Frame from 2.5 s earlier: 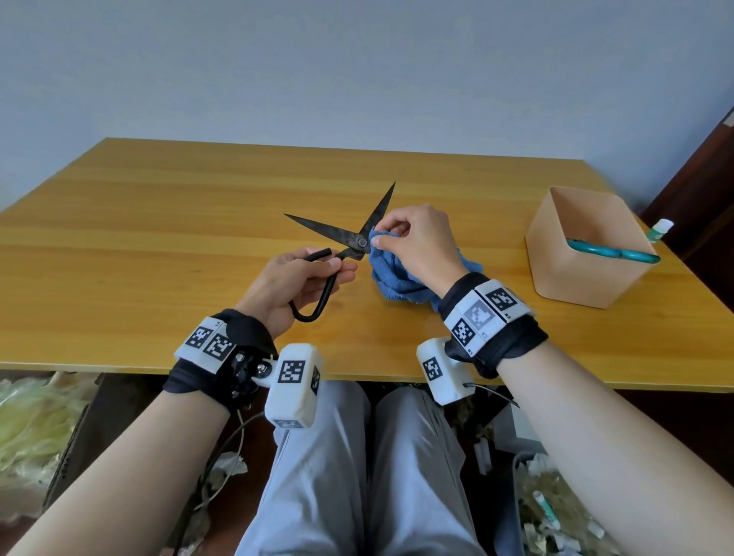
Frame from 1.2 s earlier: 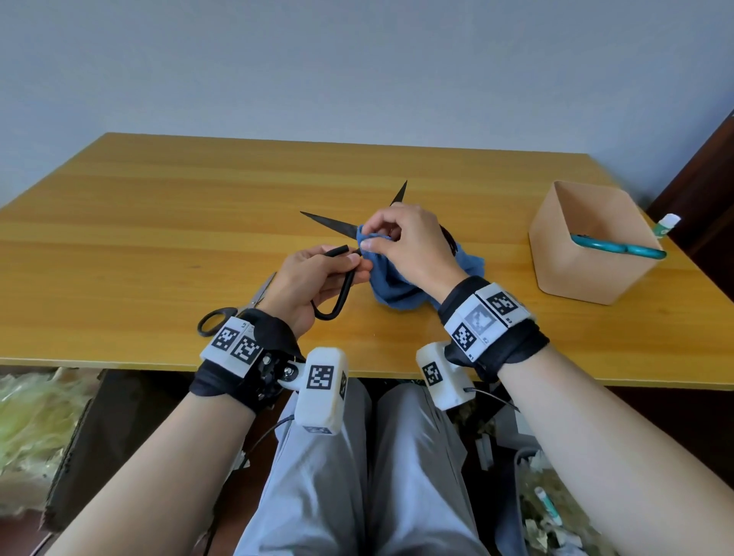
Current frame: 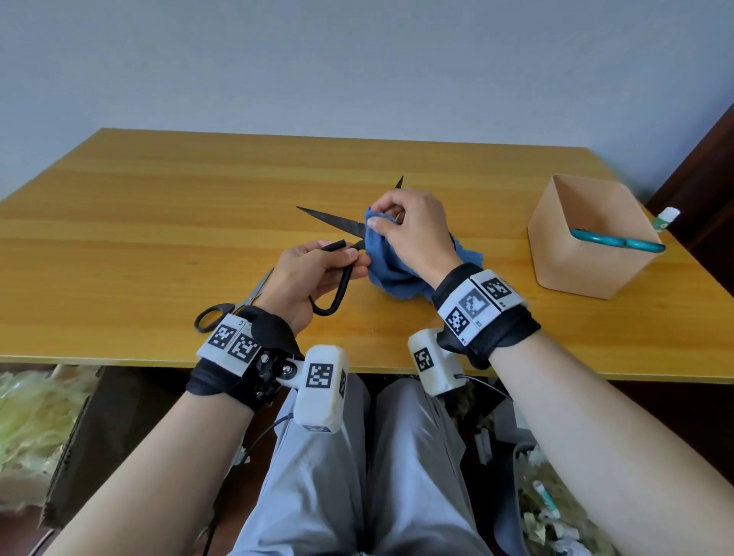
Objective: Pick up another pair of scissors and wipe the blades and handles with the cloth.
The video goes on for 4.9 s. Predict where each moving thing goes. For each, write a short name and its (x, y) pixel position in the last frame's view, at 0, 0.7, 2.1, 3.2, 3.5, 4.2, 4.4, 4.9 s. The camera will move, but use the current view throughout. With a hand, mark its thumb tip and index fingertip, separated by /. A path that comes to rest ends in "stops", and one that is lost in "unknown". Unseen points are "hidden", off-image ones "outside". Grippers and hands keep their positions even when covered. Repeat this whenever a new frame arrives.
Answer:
large black-handled scissors: (370, 233) (375, 238) (353, 211) (358, 206) (356, 206) (337, 213) (325, 219) (321, 216)
blue cloth: (397, 269) (396, 273) (377, 255) (387, 259) (382, 260) (377, 253) (381, 261) (378, 252)
left hand: (352, 255)/(352, 250) (354, 260)/(354, 256) (344, 234)/(327, 242) (344, 233)/(340, 238) (340, 230)/(345, 229) (326, 238)/(322, 241) (309, 238)/(297, 249) (300, 234)/(298, 244)
right hand: (364, 221)/(365, 219) (352, 226)/(353, 224) (385, 208)/(384, 208) (383, 226)/(371, 227) (373, 224)/(365, 220) (378, 218)/(371, 211) (387, 221)/(394, 218) (386, 218)/(393, 217)

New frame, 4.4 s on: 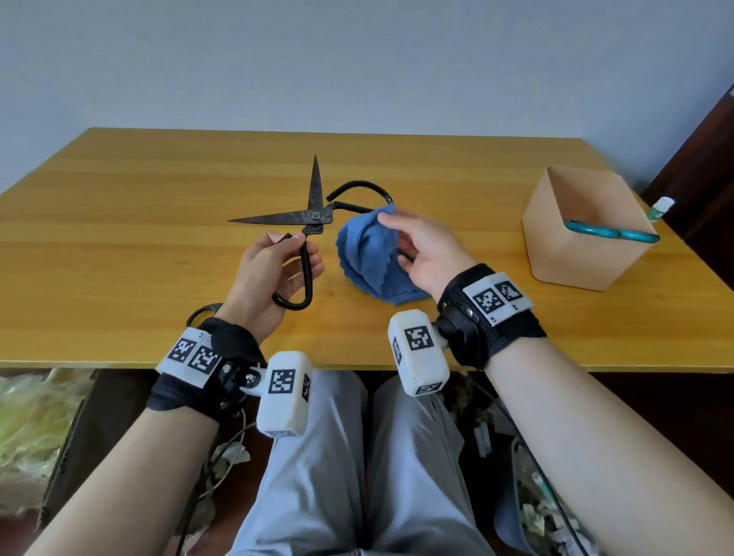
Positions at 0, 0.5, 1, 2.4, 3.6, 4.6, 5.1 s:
large black-handled scissors: (315, 216) (311, 212) (329, 202) (383, 171) (384, 90) (379, 88) (393, 88)
blue cloth: (374, 257) (370, 248) (381, 257) (381, 244) (386, 190) (387, 179) (389, 160)
left hand: (300, 235)/(288, 246) (291, 231)/(288, 242) (351, 224)/(323, 222) (384, 196)/(357, 190) (375, 95)/(370, 99) (371, 93)/(368, 96) (384, 94)/(381, 98)
right hand: (380, 217)/(386, 213) (378, 214)/(385, 212) (349, 229)/(357, 219) (375, 183)/(379, 187) (410, 150)/(408, 148) (414, 133)/(414, 117) (403, 102)/(402, 97)

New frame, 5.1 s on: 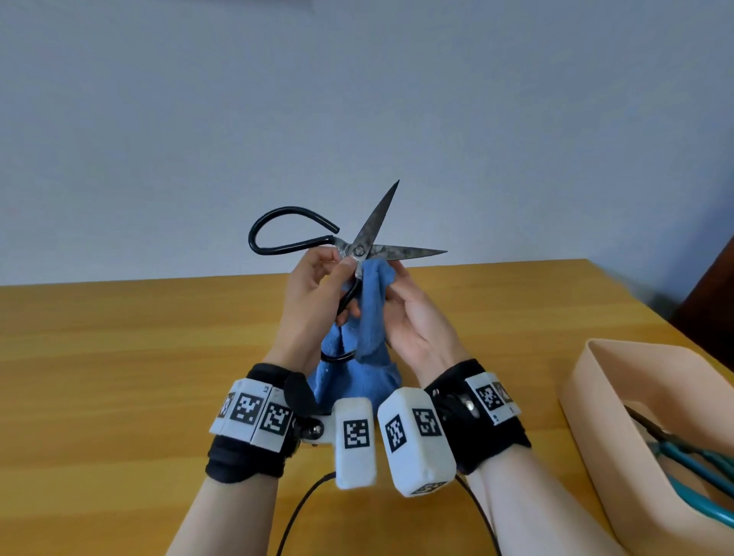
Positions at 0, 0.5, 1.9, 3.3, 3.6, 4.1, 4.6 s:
left hand: (350, 258)/(346, 263) (359, 263)/(351, 274) (370, 290)/(346, 266) (357, 262)/(350, 269) stops
right hand: (376, 269)/(375, 253) (382, 268)/(385, 259) (377, 273)/(370, 273) (383, 269)/(388, 261) (383, 268)/(383, 259) (387, 264)/(395, 256) (382, 267)/(388, 255)

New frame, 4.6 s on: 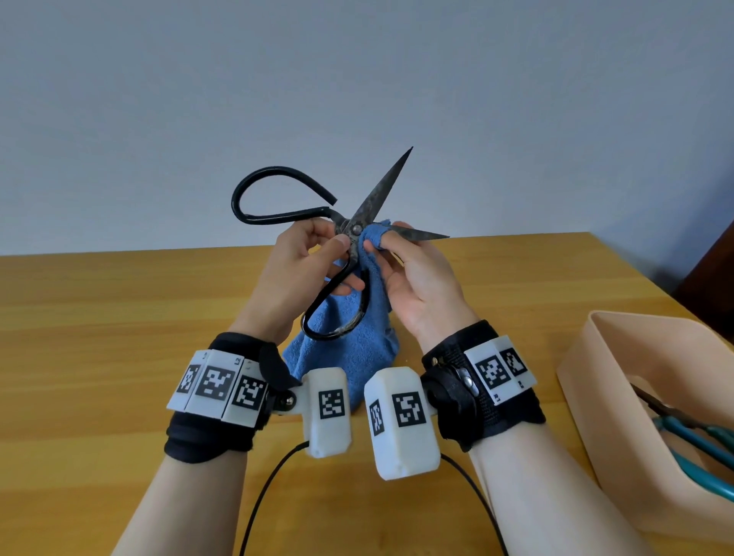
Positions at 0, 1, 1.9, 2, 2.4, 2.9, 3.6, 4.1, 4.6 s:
large black-handled scissors: (356, 229) (352, 224) (356, 222) (352, 221) (357, 224) (354, 221) (343, 218) (349, 222) (349, 223)
left hand: (345, 234)/(341, 240) (341, 231)/(337, 234) (342, 229)/(338, 230) (340, 227)/(336, 230) (344, 230)/(339, 231) (342, 228)/(337, 231) (332, 225)/(326, 228) (336, 228)/(331, 231) (337, 231)/(333, 232)
right hand: (375, 235)/(381, 222) (375, 233)/(386, 212) (376, 232)/(387, 220) (375, 231)/(386, 218) (380, 231)/(386, 221) (382, 227)/(392, 215) (387, 226)/(391, 220) (391, 229)/(399, 219) (371, 235)/(377, 224)

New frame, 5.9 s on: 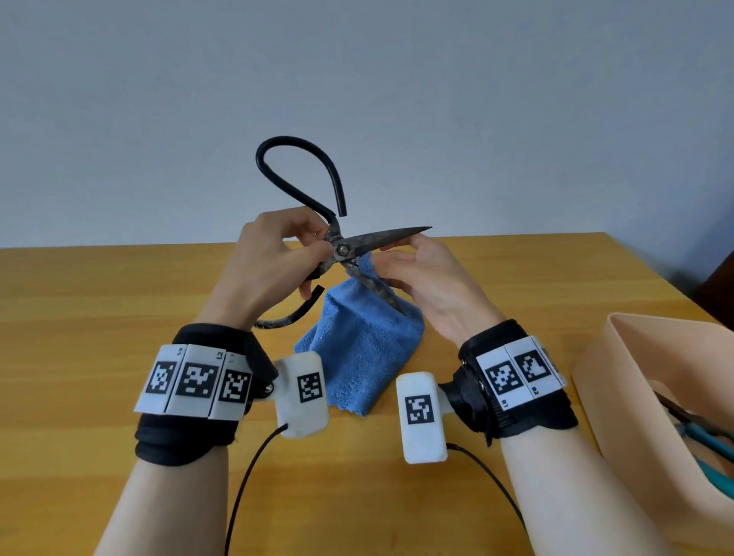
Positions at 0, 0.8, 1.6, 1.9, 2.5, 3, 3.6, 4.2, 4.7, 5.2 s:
right hand: (370, 266)/(376, 254) (372, 276)/(371, 252) (366, 274)/(374, 249) (366, 277)/(372, 254) (372, 283)/(371, 251) (371, 279)/(376, 256) (372, 283)/(372, 254) (370, 277)/(368, 246) stops

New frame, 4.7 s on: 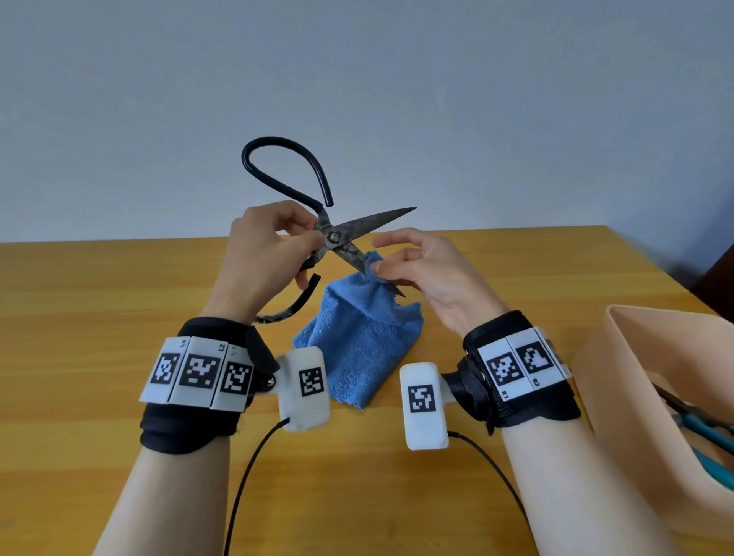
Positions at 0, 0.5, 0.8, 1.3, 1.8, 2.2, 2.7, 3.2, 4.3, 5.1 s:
large black-handled scissors: (334, 237) (330, 239) (332, 241) (329, 240) (351, 249) (354, 247) (346, 249) (336, 244) (361, 222) (370, 222)
left hand: (315, 235)/(319, 233) (311, 235)/(315, 233) (314, 238)/(316, 236) (311, 237)/(313, 236) (330, 245)/(334, 244) (333, 245)/(337, 245) (329, 245)/(331, 244) (317, 241)/(319, 241) (350, 228)/(341, 232) (358, 231)/(350, 234)
right hand: (371, 270)/(371, 243) (369, 268)/(379, 249) (372, 282)/(368, 255) (372, 276)/(379, 257) (355, 255)/(380, 246) (362, 263)/(381, 249) (376, 275)/(388, 240) (372, 276)/(381, 254) (378, 242)/(379, 227) (387, 234)/(391, 228)

